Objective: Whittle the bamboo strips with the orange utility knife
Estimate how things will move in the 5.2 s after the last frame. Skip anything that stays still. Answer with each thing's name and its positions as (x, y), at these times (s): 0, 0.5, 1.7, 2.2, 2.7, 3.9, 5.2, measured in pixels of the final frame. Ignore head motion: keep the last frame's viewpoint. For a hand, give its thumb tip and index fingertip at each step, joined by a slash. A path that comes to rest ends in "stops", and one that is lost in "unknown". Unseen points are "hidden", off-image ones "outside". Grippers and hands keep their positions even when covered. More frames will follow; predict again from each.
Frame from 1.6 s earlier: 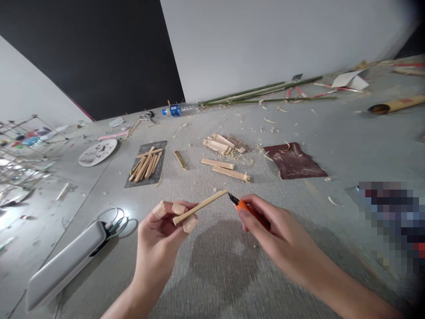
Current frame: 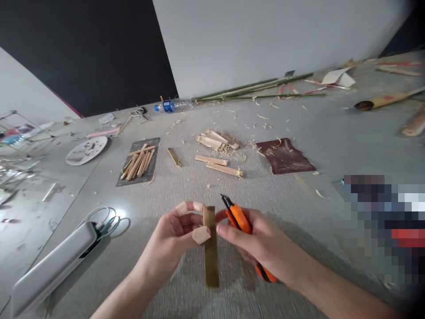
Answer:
flat bamboo strip: (211, 246) (214, 232) (198, 222) (194, 214) (198, 217) (199, 220) (212, 244)
orange utility knife: (246, 234) (252, 227) (236, 225) (237, 222) (227, 232) (246, 206) (277, 176)
left hand: (212, 229)/(207, 214) (209, 219)/(212, 248) (196, 203)/(199, 236) (190, 200)/(198, 226) (195, 205)/(194, 238) (200, 207)/(197, 239) (207, 220)/(198, 259)
right hand: (215, 223)/(219, 230) (221, 215)/(226, 228) (217, 228)/(223, 228) (219, 225)/(226, 228) (210, 238)/(222, 242) (227, 206)/(238, 216) (253, 176)/(261, 190)

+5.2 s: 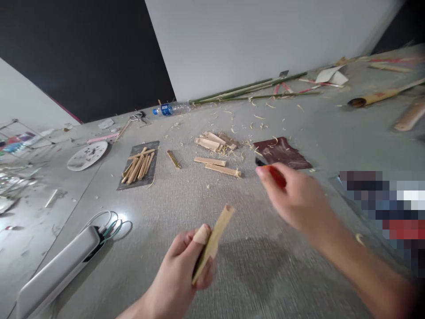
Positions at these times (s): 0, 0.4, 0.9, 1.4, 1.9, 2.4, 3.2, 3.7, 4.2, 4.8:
flat bamboo strip: (213, 243) (201, 222) (202, 225) (202, 227) (204, 227) (201, 220) (210, 224) (207, 221) (207, 221) (204, 218)
orange utility knife: (275, 175) (245, 206) (234, 223) (236, 227) (241, 212) (251, 200) (257, 219) stops
left hand: (207, 219)/(200, 257) (199, 209)/(198, 243) (200, 210)/(198, 244) (200, 211)/(199, 247) (203, 217)/(200, 255) (194, 209)/(193, 244) (212, 230)/(205, 242) (211, 228)/(204, 239) (211, 230)/(202, 241) (207, 222)/(199, 234)
right hand: (252, 175)/(260, 189) (228, 208)/(241, 217) (218, 229)/(232, 232) (219, 235)/(230, 236) (231, 205)/(241, 212) (234, 196)/(248, 214) (229, 204)/(225, 206) (230, 203)/(226, 205) (231, 204)/(229, 207) (230, 202)/(230, 208)

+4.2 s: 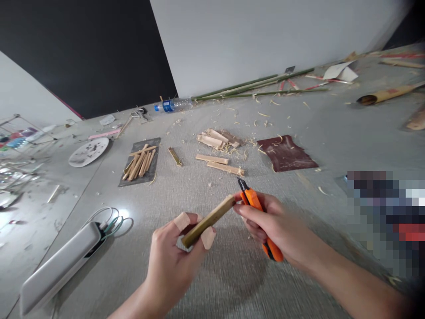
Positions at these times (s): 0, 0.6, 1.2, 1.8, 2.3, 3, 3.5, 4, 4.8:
flat bamboo strip: (209, 221) (205, 218) (203, 212) (199, 210) (198, 227) (213, 235) (208, 225) (202, 222) hidden
orange utility knife: (259, 218) (260, 218) (259, 221) (260, 217) (260, 217) (259, 220) (252, 210) (232, 231) (261, 184)
left hand: (213, 230)/(203, 241) (209, 222)/(201, 234) (198, 213)/(195, 225) (196, 211)/(194, 217) (203, 212)/(198, 221) (218, 223)/(207, 247) (206, 211)/(198, 243) (200, 205)/(198, 239) unknown
right hand: (233, 204)/(231, 206) (233, 201)/(232, 207) (230, 204)/(231, 212) (233, 200)/(234, 209) (233, 201)/(237, 211) (226, 210)/(228, 218) (234, 205)/(239, 220) (217, 240)/(228, 242) (243, 187)/(250, 200)

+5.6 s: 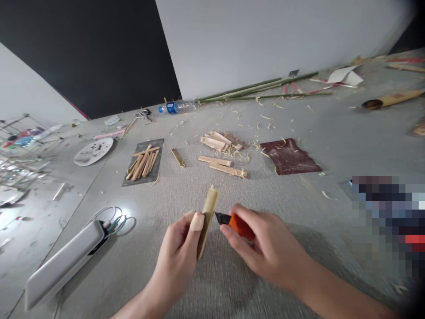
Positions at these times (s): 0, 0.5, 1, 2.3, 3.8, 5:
flat bamboo strip: (207, 222) (208, 226) (218, 239) (210, 234) (210, 231) (204, 224)
orange utility knife: (240, 225) (238, 234) (268, 188) (241, 236) (239, 235) (263, 197)
left hand: (203, 210)/(200, 242) (205, 214)/(203, 248) (221, 232)/(210, 268) (207, 217)/(204, 256) (207, 215)/(204, 257) (202, 209)/(197, 241)
right hand: (219, 230)/(242, 239) (218, 239)/(236, 246) (254, 180)/(270, 199) (221, 243)/(240, 248) (220, 240)/(241, 247) (244, 191)/(263, 210)

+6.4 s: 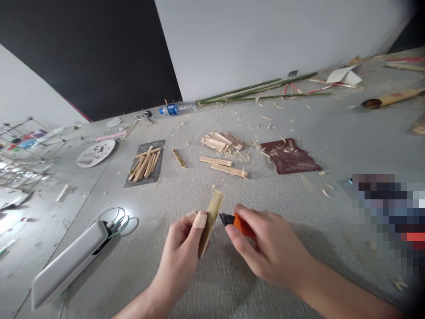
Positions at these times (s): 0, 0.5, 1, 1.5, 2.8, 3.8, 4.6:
flat bamboo strip: (210, 222) (213, 225) (212, 225) (222, 240) (212, 232) stops
orange utility knife: (242, 226) (240, 231) (243, 222) (268, 199) (242, 232) (258, 204) (241, 227)
left hand: (206, 211)/(203, 241) (209, 212)/(206, 245) (213, 219)/(207, 251) (221, 225)/(211, 260) (208, 217)/(208, 252) (211, 214)/(212, 242) (210, 212)/(213, 242)
right hand: (226, 228)/(244, 238) (223, 236)/(241, 244) (233, 212)/(248, 224) (250, 192)/(268, 213) (224, 236)/(242, 244) (242, 198)/(259, 216) (225, 230)/(244, 239)

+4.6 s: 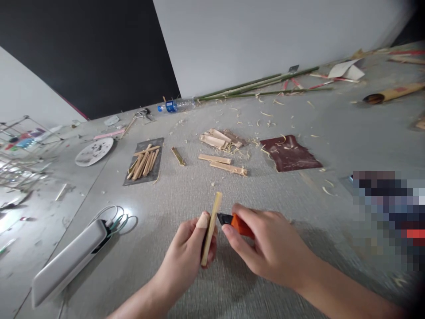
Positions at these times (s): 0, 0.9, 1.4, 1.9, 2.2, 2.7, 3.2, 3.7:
flat bamboo strip: (212, 228) (211, 228) (212, 231) stops
orange utility knife: (240, 225) (239, 226) (245, 213) (247, 217) (240, 224) (241, 221) (257, 198) (246, 224)
left hand: (209, 210)/(212, 240) (207, 209)/(210, 241) (211, 210)/(209, 246) (210, 211)/(211, 242) (208, 210)/(209, 243) (211, 210)/(208, 242) (212, 216)/(210, 252) (208, 212)/(208, 246)
right hand: (223, 228)/(243, 237) (222, 229)/(240, 238) (229, 214)/(247, 226) (228, 217)/(248, 231) (223, 226)/(242, 236) (224, 225)/(240, 231) (245, 189)/(260, 205) (227, 226)/(248, 237)

